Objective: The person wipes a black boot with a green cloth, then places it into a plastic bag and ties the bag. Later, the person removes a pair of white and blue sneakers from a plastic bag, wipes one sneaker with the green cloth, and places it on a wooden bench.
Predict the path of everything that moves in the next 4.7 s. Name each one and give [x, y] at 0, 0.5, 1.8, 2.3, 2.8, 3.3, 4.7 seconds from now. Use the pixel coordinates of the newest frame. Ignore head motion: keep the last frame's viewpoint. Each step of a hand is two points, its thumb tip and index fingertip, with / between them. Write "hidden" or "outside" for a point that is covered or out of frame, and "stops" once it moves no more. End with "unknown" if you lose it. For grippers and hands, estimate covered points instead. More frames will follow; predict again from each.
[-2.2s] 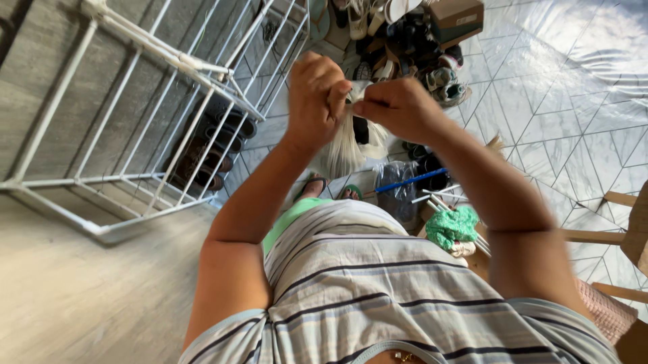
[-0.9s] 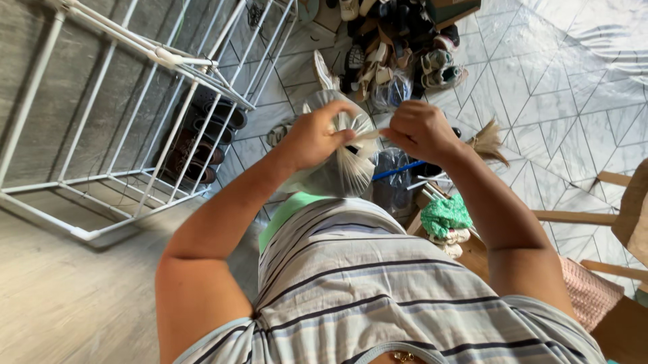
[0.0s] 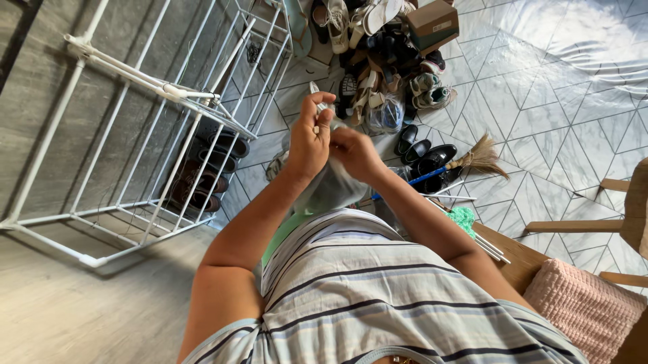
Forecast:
printed plastic bag with black boots: [332, 177] [339, 162] [365, 155] [365, 157] [350, 157] [335, 169] [303, 161]
left hand: [330, 108]/[330, 99] [355, 143]/[347, 111] [374, 148]/[376, 136] [372, 134]/[375, 132] [369, 122]/[370, 123] [331, 152]/[330, 155] [314, 207]/[312, 213]
right hand: [330, 150]/[327, 141] [343, 142]/[339, 138] [384, 143]/[393, 124] [375, 147]/[384, 131] [371, 130]/[380, 124] [353, 167]/[356, 167] [363, 156]/[357, 135]

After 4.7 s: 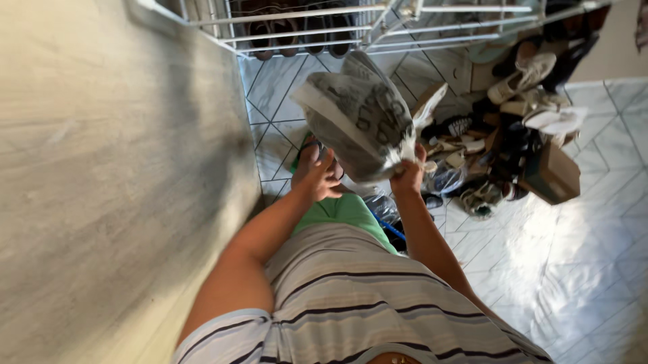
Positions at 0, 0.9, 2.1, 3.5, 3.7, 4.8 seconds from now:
printed plastic bag with black boots: [359, 116] [286, 120] [272, 41] [270, 12] [284, 4] outside
left hand: [336, 155]/[324, 158] [290, 158]/[274, 146] [257, 81]/[242, 83] [238, 45]/[227, 40] [278, 53]/[255, 31] [271, 50]/[251, 33]
right hand: [403, 161]/[415, 143] [325, 150]/[321, 140] [291, 96]/[302, 77] [286, 54]/[288, 44] [282, 59]/[301, 36] [295, 43]/[308, 22]

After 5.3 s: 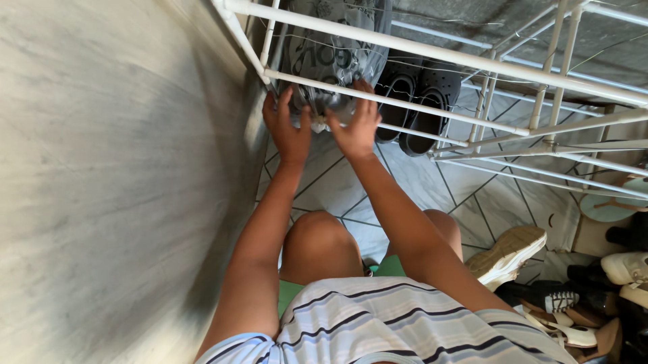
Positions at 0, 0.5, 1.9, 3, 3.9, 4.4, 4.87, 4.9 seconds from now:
printed plastic bag with black boots: [332, 59] [321, 63] [252, 83] [252, 83] hidden hidden hidden hidden
clear plastic bag: [509, 326] [509, 326] [509, 326] [509, 326] [509, 326] [513, 335] outside outside
left hand: [307, 110]/[287, 90] [298, 106]/[284, 92] [261, 164]/[239, 159] [397, 324]/[393, 300] outside/[507, 359] [499, 353]/[505, 345] outside outside
right hand: [331, 112]/[361, 81] [326, 107]/[334, 84] [302, 145]/[318, 117] outside outside outside/[446, 360] outside outside

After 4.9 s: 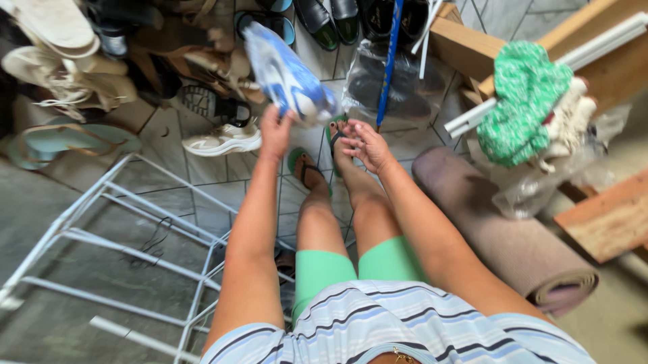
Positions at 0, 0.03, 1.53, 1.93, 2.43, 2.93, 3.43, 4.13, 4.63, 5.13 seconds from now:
clear plastic bag: [289, 79] [297, 86] [373, 232] [392, 216] [387, 214] [398, 210] [385, 202] [415, 209] [438, 186] [413, 185]
white and blue sneaker: hidden hidden [423, 331] [456, 318] [462, 305] [454, 309] [523, 298] outside [624, 97] [622, 106]
white and blue sneaker: hidden hidden [374, 295] [384, 284] [409, 275] [412, 265] [414, 257] [474, 290] [512, 246] [474, 220]
left hand: [292, 113]/[289, 108] [297, 120]/[295, 114] [339, 279]/[348, 262] [348, 255]/[352, 240] [383, 273]/[379, 263] [389, 250]/[396, 243] [371, 244]/[389, 232] [441, 281]/[453, 263] [459, 261]/[470, 249] [453, 241]/[464, 231]
right hand: [359, 128]/[351, 123] [359, 132]/[354, 124] [442, 337]/[444, 324] [457, 346]/[469, 339] [456, 303]/[470, 293] [449, 325]/[483, 305] [552, 320]/[572, 271] [637, 198]/[633, 172] [600, 155]/[635, 143] [588, 172]/[621, 161]

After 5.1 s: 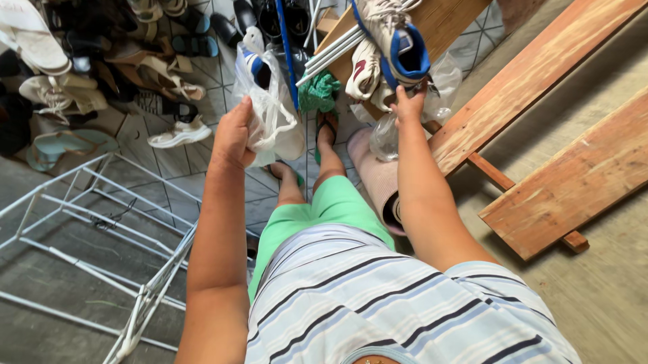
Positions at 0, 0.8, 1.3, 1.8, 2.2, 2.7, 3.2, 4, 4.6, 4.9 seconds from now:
clear plastic bag: [265, 106] [266, 156] [282, 123] [250, 88] [287, 66] [243, 49] [232, 72] [246, 100] [271, 137] [266, 137]
white and blue sneaker: [393, 38] [377, 32] stops
white and blue sneaker: [259, 86] [283, 140] [284, 143] [297, 118] [350, 96] [403, 75] [435, 47] stops
left hand: [246, 98]/[264, 101] [264, 152]/[276, 164] [218, 123]/[209, 127] [172, 103]/[180, 113] [228, 94]/[226, 96] [134, 77]/[144, 69] [116, 68]/[131, 57] [162, 72]/[177, 66] [218, 130]/[220, 124] [223, 147]/[227, 145]
right hand: [401, 92]/[419, 80] [305, 120]/[294, 92] [315, 147]/[322, 112] [348, 131]/[355, 88] [403, 109]/[415, 69] [462, 90]/[472, 76] [434, 96]/[437, 87] [305, 122]/[292, 108] [271, 124]/[265, 116] [292, 98]/[286, 96]

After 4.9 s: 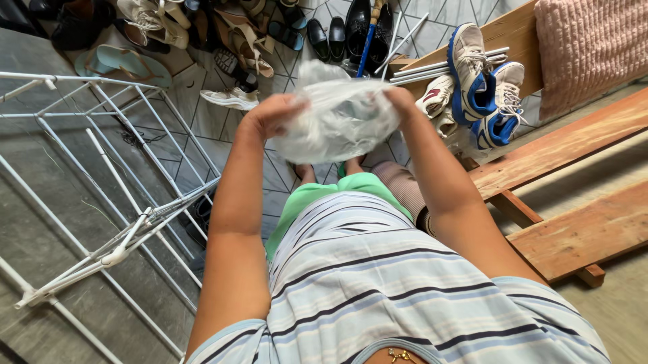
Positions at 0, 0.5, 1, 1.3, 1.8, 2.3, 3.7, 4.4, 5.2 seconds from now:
clear plastic bag: [336, 116] [322, 109] [348, 97] [343, 99] [335, 103] [347, 38] [314, 78] [327, 76] [295, 81]
left hand: [301, 106]/[302, 107] [270, 83]/[294, 80] [319, 148]/[318, 139] [298, 116]/[296, 106] [295, 110]/[294, 98] [307, 64]/[319, 68] [304, 104]/[297, 70] [275, 86]/[289, 87] [210, 92]/[242, 72]
right hand: [373, 92]/[365, 91] [361, 99]/[352, 101] [371, 63]/[357, 67] [368, 106]/[371, 93] [371, 116]/[380, 111] [356, 60]/[377, 19] [353, 65]/[344, 68] [370, 55]/[363, 49] [366, 60]/[372, 54]

